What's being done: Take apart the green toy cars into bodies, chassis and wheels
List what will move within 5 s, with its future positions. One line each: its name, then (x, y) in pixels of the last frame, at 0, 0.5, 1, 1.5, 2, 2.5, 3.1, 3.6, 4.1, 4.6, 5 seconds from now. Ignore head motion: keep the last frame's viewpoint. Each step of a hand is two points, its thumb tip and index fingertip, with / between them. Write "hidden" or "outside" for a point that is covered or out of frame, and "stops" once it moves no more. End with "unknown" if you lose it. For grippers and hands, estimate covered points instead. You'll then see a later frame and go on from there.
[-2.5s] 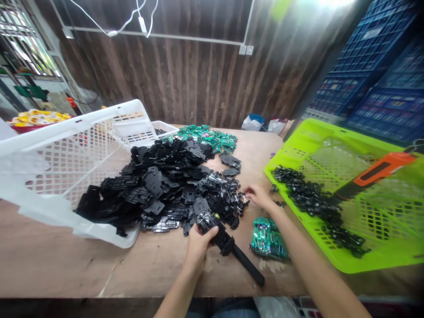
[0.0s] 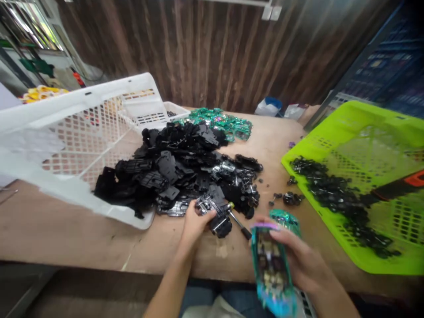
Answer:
small mallet with yellow head and black handle: (247, 234) (247, 234) (247, 234) (247, 234) (247, 234) (247, 234) (247, 234) (247, 234) (247, 234) (258, 248) (274, 263)
black toy car chassis: (214, 216) (202, 218) (226, 238) (237, 236) (236, 252) (225, 244) (228, 253) (226, 254) (227, 247) (221, 245) (220, 244)
green toy car body: (272, 268) (238, 250) (244, 241) (245, 241) (246, 260) (227, 251) (230, 252) (224, 245) (227, 243) (220, 237) (214, 233)
left hand: (217, 210)/(205, 201) (204, 213)/(194, 203) (227, 237)/(221, 219) (239, 241)/(239, 226) (249, 261)/(245, 243) (226, 243)/(223, 230) (227, 243)/(224, 241) (223, 256)/(220, 234) (229, 251)/(225, 244) (218, 239)/(215, 231) (215, 238)/(213, 229)
right hand: (267, 226)/(258, 216) (232, 256)/(239, 235) (235, 246)/(246, 227) (236, 244)/(243, 230) (248, 244)/(243, 235) (230, 249)/(224, 243) (239, 256)/(235, 251) (237, 256)/(230, 243) (236, 244)/(232, 245) (252, 240)/(254, 244) (276, 279)/(264, 281)

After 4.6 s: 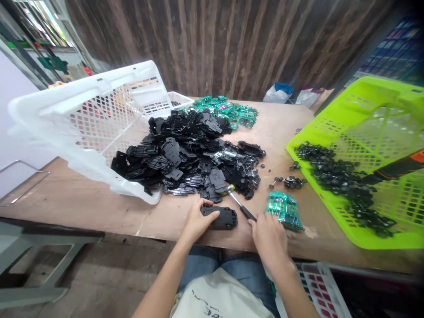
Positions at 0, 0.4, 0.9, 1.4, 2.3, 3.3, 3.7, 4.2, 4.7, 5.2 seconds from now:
small mallet with yellow head and black handle: (250, 217) (264, 228) (259, 239) hidden hidden hidden (242, 221) stops
black toy car chassis: (219, 217) (219, 217) (214, 209) (228, 217) hidden hidden hidden hidden hidden hidden
green toy car body: (218, 210) (212, 206) (205, 201) (228, 211) hidden hidden hidden hidden hidden hidden
black toy car chassis: hidden hidden hidden hidden hidden hidden (211, 163) (215, 167) (212, 171) (189, 210)
axle with black wheels: hidden hidden hidden hidden hidden hidden hidden hidden (280, 159) (212, 221)
left hand: (217, 212)/(214, 206) (214, 213)/(212, 205) (212, 208)/(214, 192) (218, 214)/(228, 204) (252, 203)/(258, 194) (218, 167)/(223, 165) (209, 154)/(213, 152) (221, 168)/(221, 160) (215, 166)/(215, 169) (194, 202)/(191, 201)
right hand: (248, 214)/(250, 218) (266, 243)/(257, 247) (261, 249)/(256, 254) (230, 213)/(227, 204) (253, 167)/(250, 166) (220, 115)/(221, 116) (238, 158)/(235, 155) (286, 165)/(282, 166) (278, 161)/(276, 161) (217, 220)/(213, 219)

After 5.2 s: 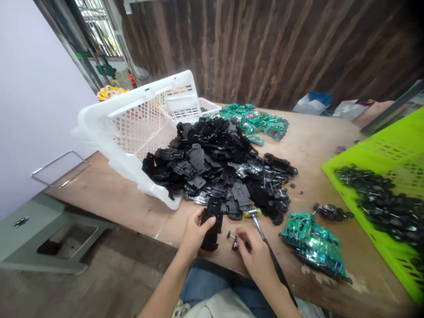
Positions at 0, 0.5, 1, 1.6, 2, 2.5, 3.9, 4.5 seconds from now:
black toy car chassis: (211, 224) (225, 238) (233, 236) (224, 237) (221, 231) (228, 212) (233, 202) (200, 226)
green toy car body: (254, 140) (254, 140) (254, 140) (254, 140) (254, 140) (254, 140) (257, 133) (242, 248)
axle with black wheels: (233, 240) (231, 229) (240, 227) (224, 216) (219, 213) (215, 204) hidden hidden
left hand: (218, 217)/(213, 214) (229, 240)/(230, 241) (241, 238)/(237, 243) (229, 228)/(226, 220) (224, 222)/(219, 210) (228, 204)/(222, 200) (233, 199)/(225, 196) (204, 218)/(195, 208)
right hand: (239, 241)/(234, 238) (233, 238)/(235, 228) (245, 237)/(241, 216) (300, 188)/(297, 189) (280, 170)/(282, 171) (274, 178)/(278, 181) (257, 130)/(258, 128) (231, 231)/(236, 226)

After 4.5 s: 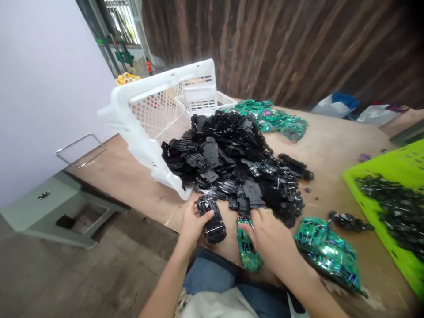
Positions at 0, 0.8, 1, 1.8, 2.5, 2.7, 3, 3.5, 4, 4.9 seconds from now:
black toy car chassis: (211, 219) (236, 226) (239, 227) (248, 247) (242, 235) (244, 243) (244, 246) (245, 249) (243, 236) (248, 237)
green toy car body: (248, 246) (246, 233) (248, 235) (256, 252) (245, 242) (246, 243) (245, 240) (246, 243) (245, 234) (247, 231)
left hand: (216, 211)/(206, 200) (238, 235)/(239, 217) (241, 236)/(240, 219) (256, 246)/(251, 234) (243, 234)/(242, 222) (243, 233)/(243, 232) (245, 246)/(240, 217) (234, 243)/(247, 234) (246, 239)/(243, 230) (246, 236)/(243, 232)
right hand: (242, 228)/(246, 223) (240, 241)/(253, 218) (243, 241)/(257, 219) (259, 245)/(254, 231) (254, 238)/(250, 239) (253, 250)/(250, 241) (257, 243)/(251, 241) (260, 243)/(252, 236) (258, 242)/(250, 237) (256, 239)/(252, 234)

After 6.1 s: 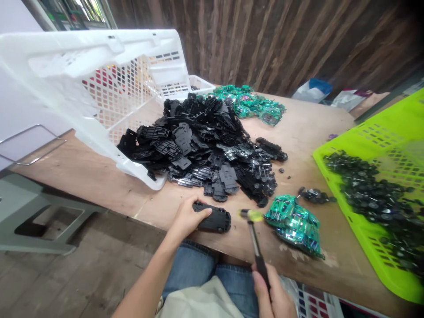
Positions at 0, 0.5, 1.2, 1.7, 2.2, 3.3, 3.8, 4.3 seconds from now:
small mallet with yellow head and black handle: (260, 263) (258, 231) (258, 231) (258, 231) (258, 231) (258, 231) (258, 231) hidden
black toy car chassis: (212, 218) (216, 211) (228, 219) (239, 231) hidden hidden hidden hidden
green toy car body: (201, 210) (205, 210) (227, 210) (240, 226) hidden hidden hidden hidden
stack of green toy cars: (295, 225) (295, 225) (295, 225) (295, 225) (292, 216) outside hidden hidden
left hand: (209, 210)/(205, 206) (223, 216)/(217, 200) (221, 222)/(225, 192) (232, 235)/(244, 217) (287, 204)/(276, 192) outside unknown
right hand: (257, 271)/(252, 259) (226, 229)/(222, 214) (235, 229)/(241, 206) (250, 233)/(245, 217) (310, 226)/(311, 227) outside unknown

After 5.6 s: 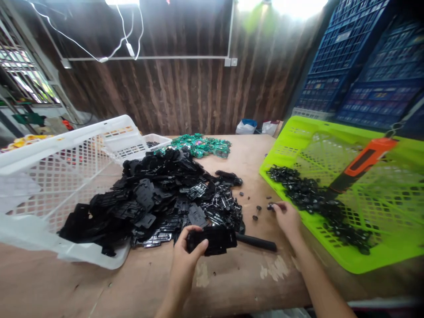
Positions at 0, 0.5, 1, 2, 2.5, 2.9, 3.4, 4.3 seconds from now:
black toy car chassis: (212, 240) (220, 268) (219, 270) (217, 274) (212, 275) (210, 273) (214, 281) (207, 272)
axle with black wheels: hidden (281, 213) (239, 269) (222, 262) (219, 258) (216, 256) (217, 257) hidden
left hand: (208, 238)/(200, 230) (215, 272)/(211, 262) unknown
right hand: (273, 207)/(272, 208) (282, 214)/(284, 215) (246, 259)/(248, 269) (226, 270)/(222, 256) (224, 269)/(216, 247) (220, 265)/(212, 244) (216, 260)/(212, 244) (237, 265)/(232, 255)

